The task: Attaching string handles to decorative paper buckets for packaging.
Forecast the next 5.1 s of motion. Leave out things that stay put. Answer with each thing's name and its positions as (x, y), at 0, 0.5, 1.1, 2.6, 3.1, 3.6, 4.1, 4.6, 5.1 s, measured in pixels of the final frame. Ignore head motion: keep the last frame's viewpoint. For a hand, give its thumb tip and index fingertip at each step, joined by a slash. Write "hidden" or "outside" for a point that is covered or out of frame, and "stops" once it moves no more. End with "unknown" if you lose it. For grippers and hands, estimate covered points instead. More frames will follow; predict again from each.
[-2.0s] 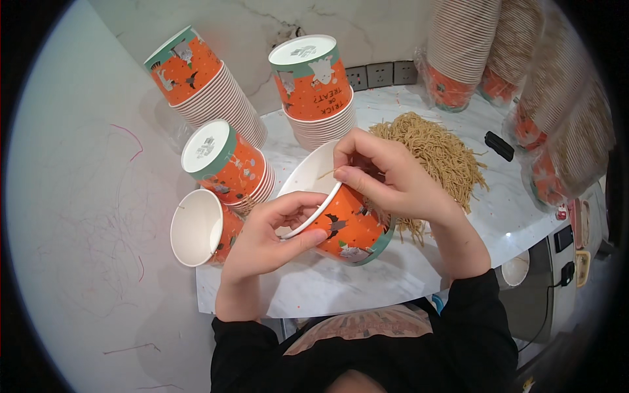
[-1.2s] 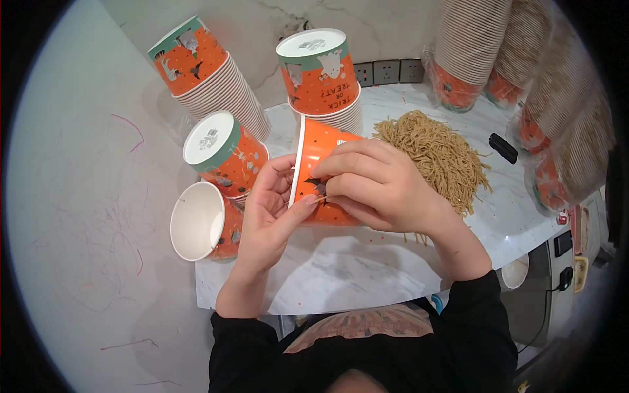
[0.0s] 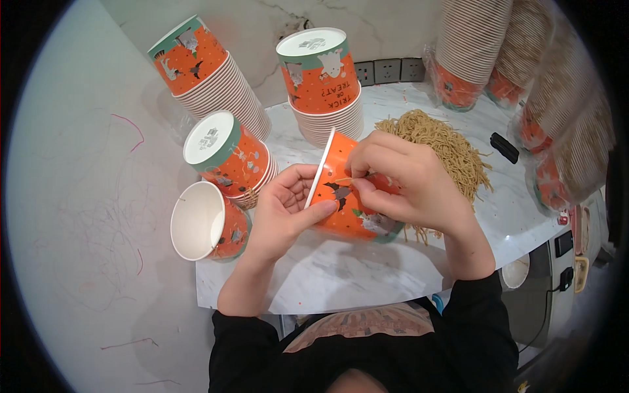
orange Halloween paper bucket: (349, 194) (336, 183) (334, 206) (362, 254) (365, 274) (361, 281) (361, 264) (359, 262) (356, 270)
tan string handle: (343, 180) (341, 178) (336, 186) (341, 192) (323, 218) (273, 197) (288, 188) (305, 189) (305, 193)
left hand: (334, 207)/(329, 173) (335, 207)/(328, 165) (322, 190)/(326, 170) (330, 192)/(327, 185) (336, 182)/(349, 181) (223, 153)/(232, 129) (269, 171)/(272, 136) (294, 181)/(294, 159) (297, 171)/(301, 153)
right hand: (365, 184)/(367, 177) (360, 185)/(361, 178) (352, 189)/(351, 180) (351, 186)/(347, 179) (342, 222)/(342, 220) (328, 238)/(325, 236) (324, 204)/(324, 204) (325, 214)/(325, 214) (329, 231)/(330, 230)

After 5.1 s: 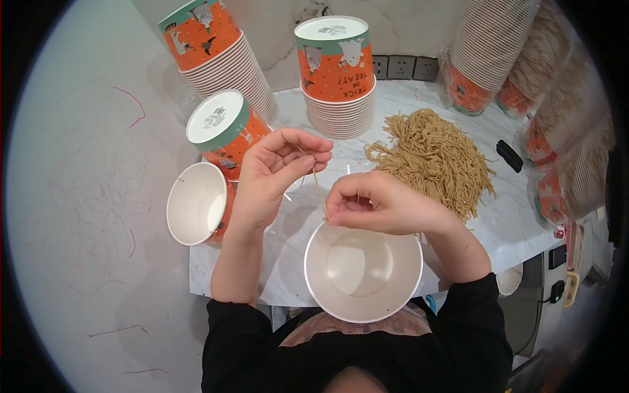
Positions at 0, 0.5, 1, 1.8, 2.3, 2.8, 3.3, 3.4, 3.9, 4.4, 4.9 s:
tan string handle: (316, 181) (329, 191) (332, 191) (328, 188) (317, 196) (332, 188) (331, 191) (332, 188) (336, 179) (336, 176) (341, 181)
left hand: (310, 157)/(315, 139) (322, 200)/(320, 193) (319, 185)/(320, 184) (322, 193)/(318, 187) (299, 202)/(296, 194) (317, 193)/(314, 189) (327, 192)/(331, 183) (327, 185)/(329, 182) (338, 179)/(332, 182) (330, 175)/(331, 177) (336, 176)/(334, 182)
right hand: (338, 223)/(338, 222) (342, 200)/(342, 200) (344, 178)/(336, 179) (341, 185)/(332, 173) (339, 187)/(335, 174) (345, 193)/(340, 179) (342, 199)/(346, 183) (341, 207)/(346, 187) (333, 203)/(347, 185) (344, 189)/(352, 184) (340, 190)/(354, 183)

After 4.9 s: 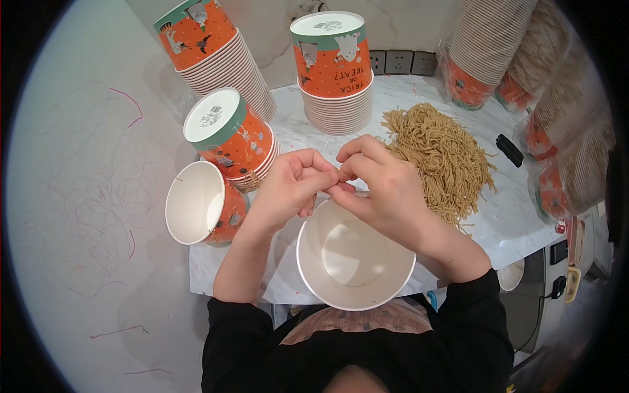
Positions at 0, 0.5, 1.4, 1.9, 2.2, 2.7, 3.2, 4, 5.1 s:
orange Halloween paper bucket: (356, 252) (355, 252) (355, 251) (356, 251) (355, 249) (351, 236) (351, 240) (351, 231) (352, 233)
tan string handle: (338, 177) (338, 173) (329, 179) (335, 183) (332, 178) (332, 168) stops
left hand: (334, 173)/(332, 178) (328, 164)/(329, 174) (325, 170)/(328, 175) (325, 175)/(324, 169) (321, 172)/(319, 167) (326, 162)/(322, 155) (329, 158)/(327, 152) (328, 157)/(326, 149) (325, 164)/(326, 164)
right hand: (337, 187)/(352, 179) (344, 183)/(352, 172) (336, 189)/(340, 179) (341, 180)/(340, 169) (338, 177)/(340, 169) (339, 161)/(340, 158) (340, 155)/(341, 156) (340, 156)/(341, 154) (336, 169)/(339, 162)

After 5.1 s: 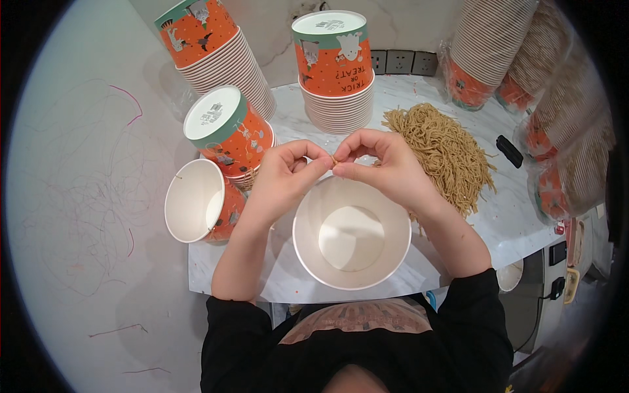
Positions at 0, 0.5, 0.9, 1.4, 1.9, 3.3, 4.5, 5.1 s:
tan string handle: (334, 164) (329, 169) (327, 171) (327, 173) (331, 173) (331, 172) (305, 150) (333, 168)
left hand: (325, 162)/(326, 163) (318, 165)/(319, 166) (310, 166)/(310, 167) (316, 171)/(315, 173) (311, 175)/(312, 174) (321, 171)/(319, 173) (280, 137)/(277, 125) (323, 183)/(330, 157)
right hand: (337, 168)/(339, 161) (339, 171)/(340, 165) (342, 171)/(343, 167) (340, 177)/(344, 171) (349, 178)/(354, 172) (340, 172)/(340, 161) (345, 169)/(350, 164) (340, 172)/(343, 170)

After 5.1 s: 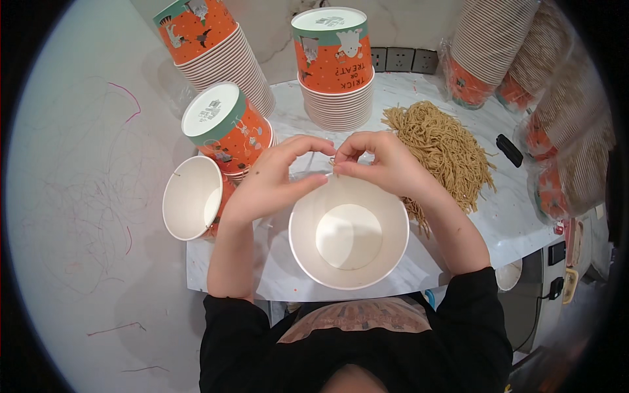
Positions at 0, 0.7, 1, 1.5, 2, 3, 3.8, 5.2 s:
orange Halloween paper bucket: (349, 230) (349, 237) (348, 237) (348, 237) (346, 237) (302, 248) (287, 248) (282, 241)
left hand: (323, 180)/(330, 154) (327, 169)/(326, 162) (326, 168)/(327, 165) (325, 180)/(327, 161) (320, 173)/(320, 169) (322, 173)/(322, 168) (328, 170)/(328, 167) (325, 167)/(328, 163)
right hand: (340, 169)/(343, 168) (339, 174)/(337, 178) (337, 180)/(336, 180) (334, 179)/(335, 181) (332, 179)/(336, 182) (342, 187)/(341, 180) (342, 180)/(344, 172) (342, 163)/(337, 163)

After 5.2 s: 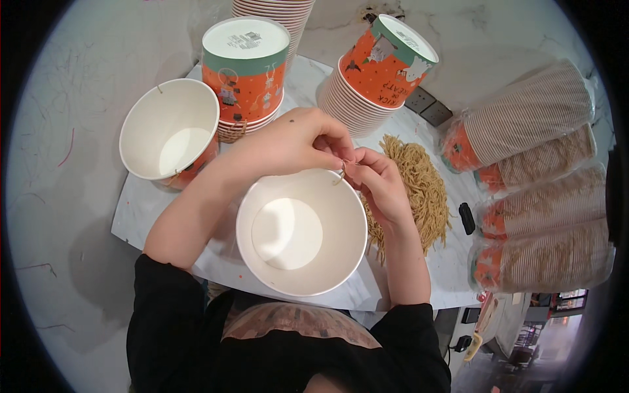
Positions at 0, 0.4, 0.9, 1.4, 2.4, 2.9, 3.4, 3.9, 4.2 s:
orange Halloween paper bucket: (302, 232) (302, 231) (309, 232) (299, 242) (308, 241) (318, 232) (351, 200) stops
tan string handle: (342, 172) (339, 169) (337, 159) (331, 168) (336, 169) (345, 149) (339, 133) (392, 213) (393, 208)
left hand: (336, 164)/(339, 161) (339, 158)/(343, 151) (332, 141)/(330, 130) (328, 154)/(335, 142) (337, 151)/(336, 138) (334, 152)/(338, 131) (320, 78)/(339, 78) (365, 219)/(373, 206) (359, 207)/(360, 190)
right hand: (348, 167)/(342, 164) (344, 169)/(339, 169) (342, 174)/(336, 173) (329, 185)/(322, 189) (334, 180)/(330, 181) (367, 146)/(362, 167) (419, 137)/(405, 139) (396, 217)/(389, 187) (427, 212)/(438, 210)

